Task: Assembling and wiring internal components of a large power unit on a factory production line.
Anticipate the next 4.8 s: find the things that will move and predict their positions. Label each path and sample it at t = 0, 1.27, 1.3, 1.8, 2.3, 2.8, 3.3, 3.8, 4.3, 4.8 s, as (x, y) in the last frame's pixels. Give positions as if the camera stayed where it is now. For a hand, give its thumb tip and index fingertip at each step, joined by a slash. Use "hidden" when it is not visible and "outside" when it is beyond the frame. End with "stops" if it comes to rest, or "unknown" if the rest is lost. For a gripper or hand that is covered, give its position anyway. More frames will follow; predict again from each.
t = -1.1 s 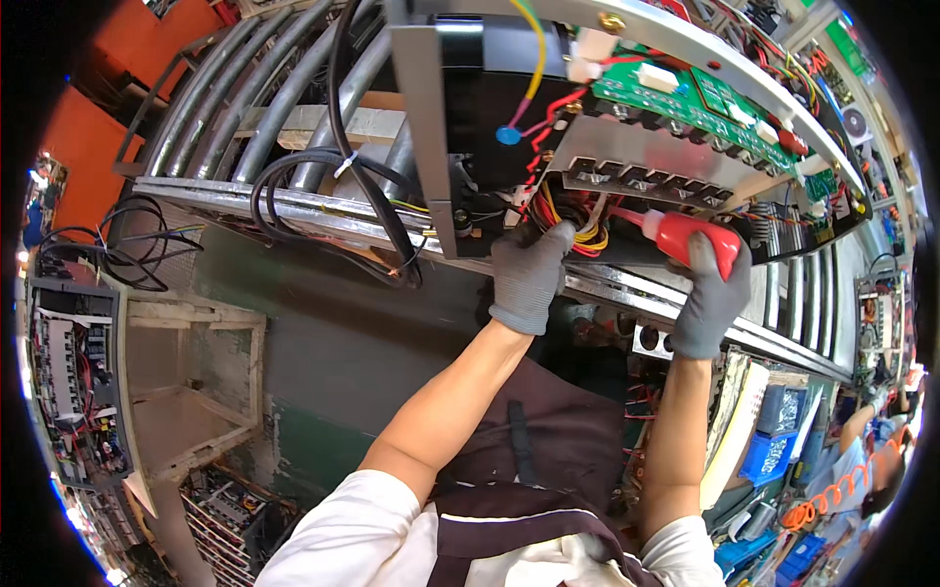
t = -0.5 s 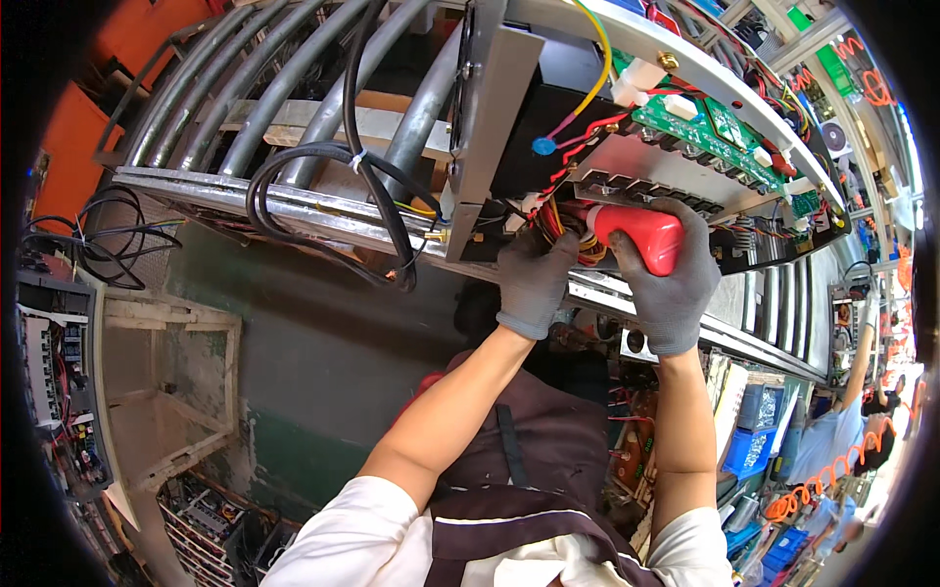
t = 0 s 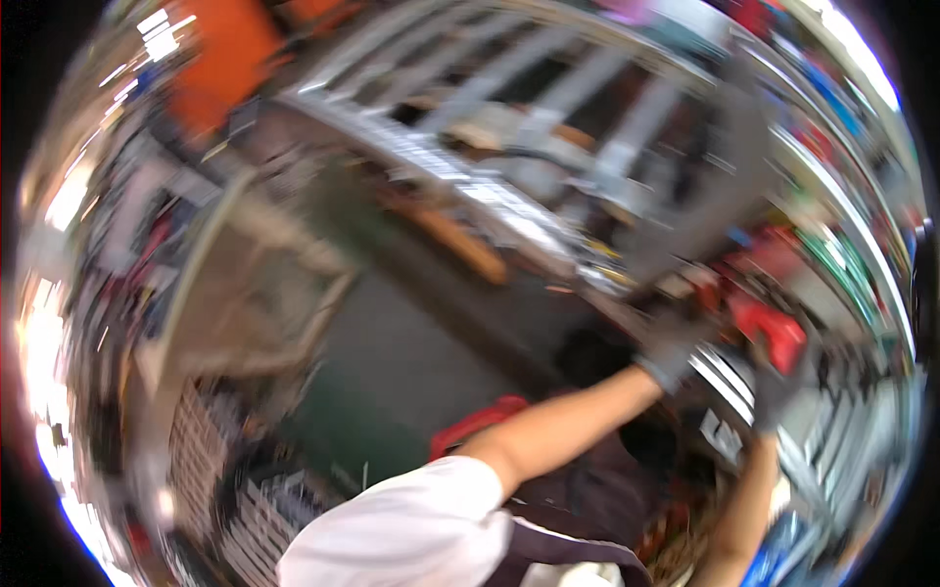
red glue bottle with long nozzle: (767, 329) (797, 385) (798, 393) (805, 472) (821, 446) (844, 423) (839, 439) (813, 432) (823, 444) (814, 450)
left hand: (703, 325)/(705, 312) (711, 304)/(698, 318) (710, 304)/(698, 318) (696, 293)/(686, 310) (684, 287)/(677, 302) (692, 290)/(679, 310) (691, 293)/(682, 310) (695, 296)/(685, 309) (697, 307)/(691, 328) (779, 378)/(787, 357)
right hand: (760, 333)/(793, 312) (805, 393)/(808, 379) (811, 406)/(805, 387) (811, 488)/(810, 469) (827, 448)/(830, 451) (851, 420)/(856, 422) (841, 438)/(851, 440) (803, 428)/(832, 429) (823, 441)/(836, 452) (825, 451)/(822, 455)

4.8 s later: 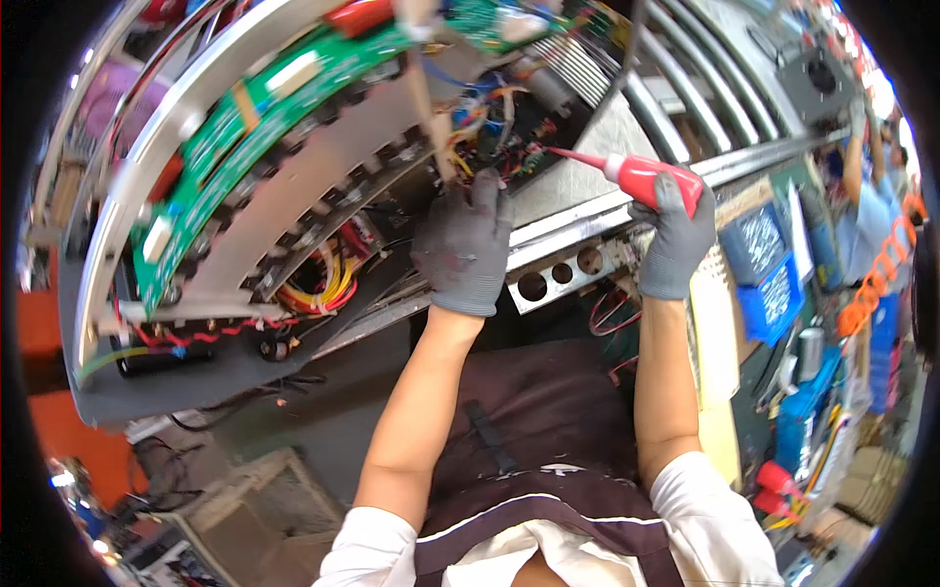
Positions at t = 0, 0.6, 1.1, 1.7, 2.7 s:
red glue bottle with long nozzle: (654, 182) (614, 182) (609, 181) (617, 188) (660, 257)
left hand: (504, 198)/(485, 173) (454, 198)/(442, 175) (457, 197)/(437, 175) (452, 200)/(439, 176) (486, 173)/(484, 175)
right hand: (667, 171)/(675, 168) (601, 180)/(632, 175) (590, 182)/(629, 170) (611, 192)/(630, 179) (662, 263)/(701, 243)

